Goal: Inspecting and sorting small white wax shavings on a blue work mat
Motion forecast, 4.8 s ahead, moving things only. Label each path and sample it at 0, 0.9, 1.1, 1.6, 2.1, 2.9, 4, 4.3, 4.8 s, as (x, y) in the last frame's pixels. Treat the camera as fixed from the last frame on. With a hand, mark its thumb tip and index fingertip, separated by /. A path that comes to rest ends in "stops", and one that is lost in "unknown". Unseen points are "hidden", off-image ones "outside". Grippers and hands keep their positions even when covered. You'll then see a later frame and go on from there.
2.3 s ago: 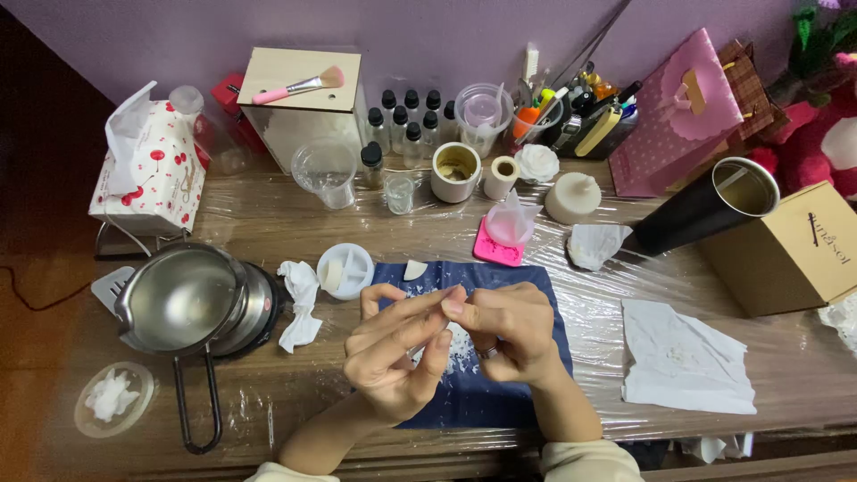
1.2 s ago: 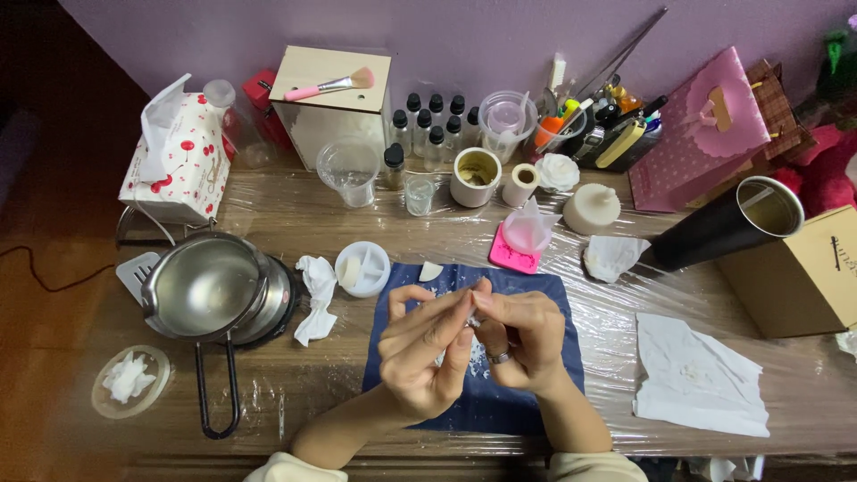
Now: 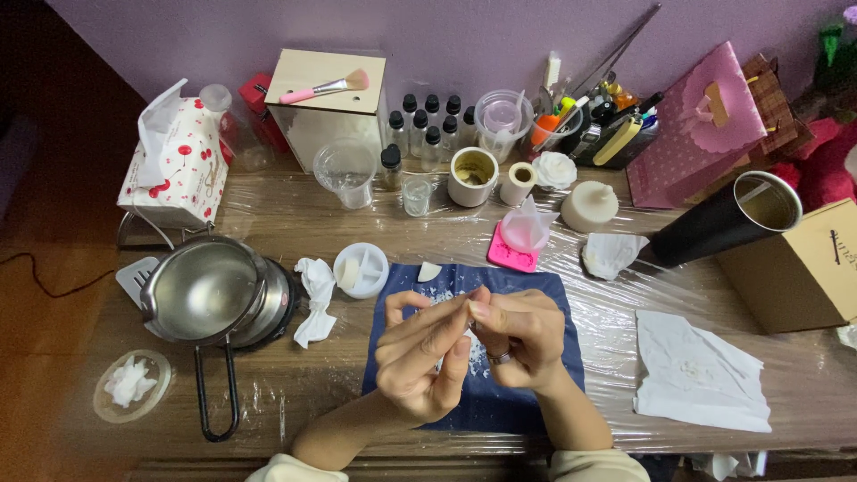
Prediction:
left hand: (461, 341)/(474, 311) (452, 323)/(471, 305) (451, 330)/(466, 315) (455, 332)/(472, 312) (456, 333)/(471, 310) (455, 341)/(466, 314) (447, 331)/(464, 299) stops
right hand: (488, 324)/(476, 312) (481, 319)/(465, 298) (480, 323)/(464, 307) (490, 326)/(468, 309) (486, 330)/(469, 307) (475, 324)/(463, 310) (472, 320)/(468, 301) (485, 327)/(473, 307) (491, 325)/(472, 308)

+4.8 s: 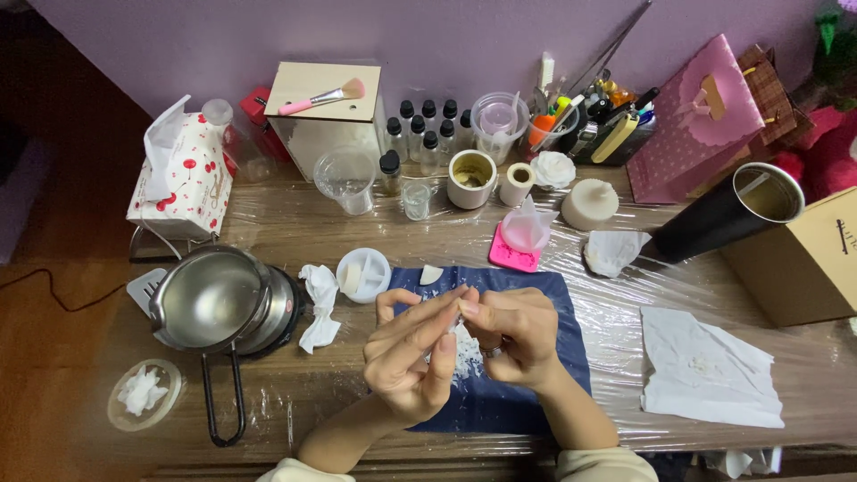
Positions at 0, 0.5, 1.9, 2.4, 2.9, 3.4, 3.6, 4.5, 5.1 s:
small thin metal blade: (455, 322) (453, 322) (465, 335) (472, 327) (454, 328) (454, 330) (456, 331) (458, 327) hidden
right hand: (488, 325)/(465, 308) (469, 321)/(459, 303) (476, 326)/(471, 317) (490, 326)/(474, 314) (466, 326)/(457, 304) (477, 327)/(466, 311) (479, 330)/(463, 313) (477, 323)/(461, 312) (476, 318)/(464, 321)

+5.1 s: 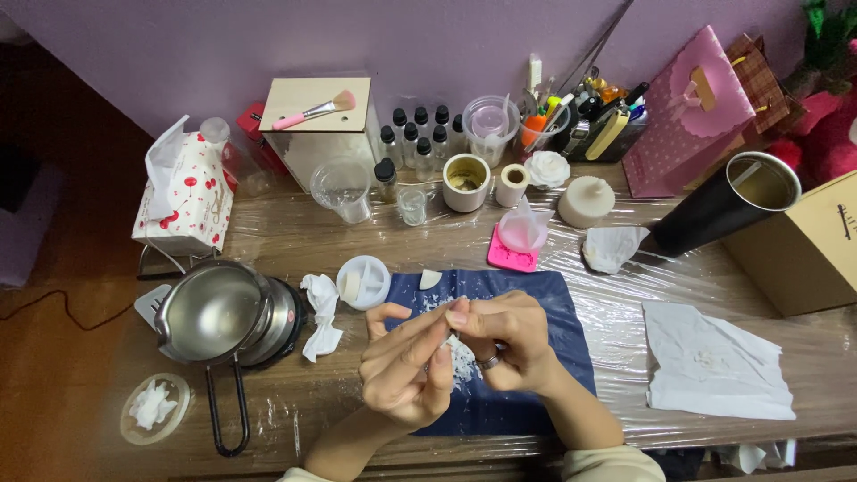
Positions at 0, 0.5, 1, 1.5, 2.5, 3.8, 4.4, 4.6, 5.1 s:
small thin metal blade: hidden hidden (463, 298) (468, 298) (459, 294) (442, 299) (449, 306) (452, 302) (457, 300)
left hand: (442, 347)/(453, 320) (444, 348)/(458, 317) (454, 300)/(455, 301) (443, 302)/(462, 289) (448, 297)/(452, 288) (430, 313)/(381, 262) (444, 321)/(390, 267) (447, 324)/(398, 268) (441, 322)/(399, 268)
right hand: (468, 320)/(454, 323) (484, 325)/(455, 320) (481, 297)/(463, 297) (483, 303)/(480, 307) (483, 303)/(467, 304) (467, 310)/(454, 274) (460, 315)/(457, 277) (463, 311)/(463, 272) (459, 313)/(452, 266)

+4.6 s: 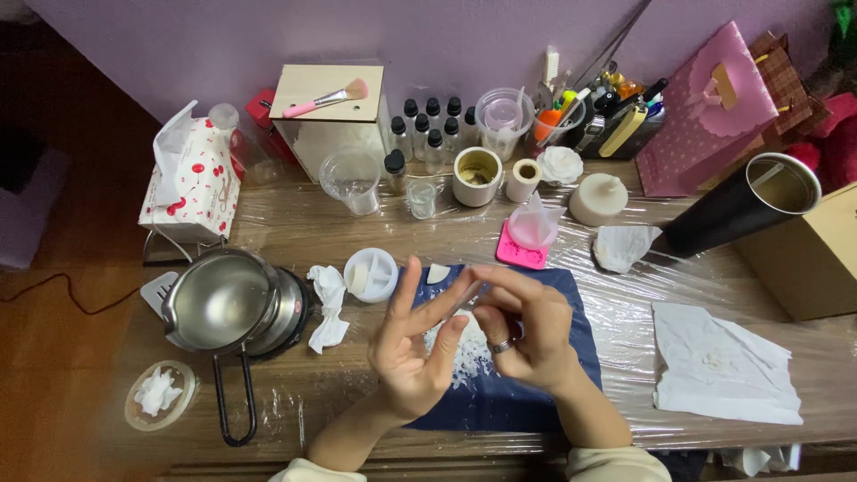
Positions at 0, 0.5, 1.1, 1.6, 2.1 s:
right hand: (480, 308)/(481, 268) (477, 310)/(470, 261) (490, 304)/(477, 267) (484, 304)/(472, 265) (494, 295)/(475, 266)

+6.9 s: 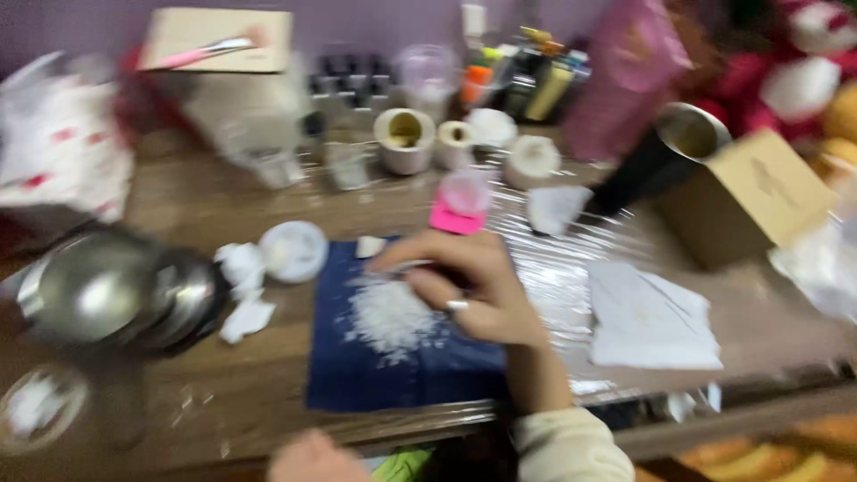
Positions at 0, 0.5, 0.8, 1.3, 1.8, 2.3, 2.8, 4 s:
small thin metal blade: (408, 266) (398, 307) (384, 299) (398, 305) (397, 303) (384, 295) (394, 287) (416, 290)
right hand: (406, 272)/(379, 270) (405, 314)/(385, 308) (415, 309)/(389, 277) (418, 312)/(386, 279) (418, 309)/(385, 274) (413, 312)/(383, 250) (410, 301)/(393, 250) (445, 286)/(409, 253)

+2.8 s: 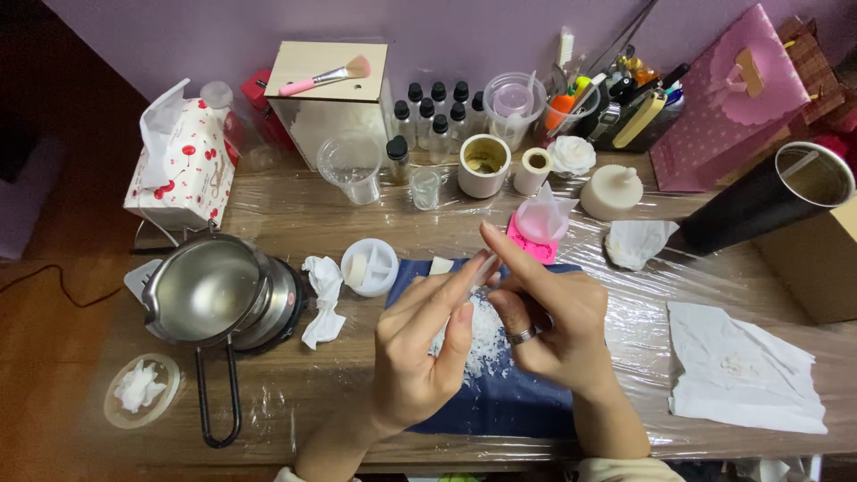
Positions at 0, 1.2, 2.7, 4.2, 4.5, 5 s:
small thin metal blade: (486, 269) (507, 277) (496, 301) stops
left hand: (464, 304)/(480, 257) (480, 324)/(492, 274) (484, 337)/(485, 284) (479, 341)/(481, 288) stops
right hand: (495, 287)/(493, 232) (534, 281)/(509, 239) (506, 313)/(489, 256) (502, 312)/(485, 258) stops

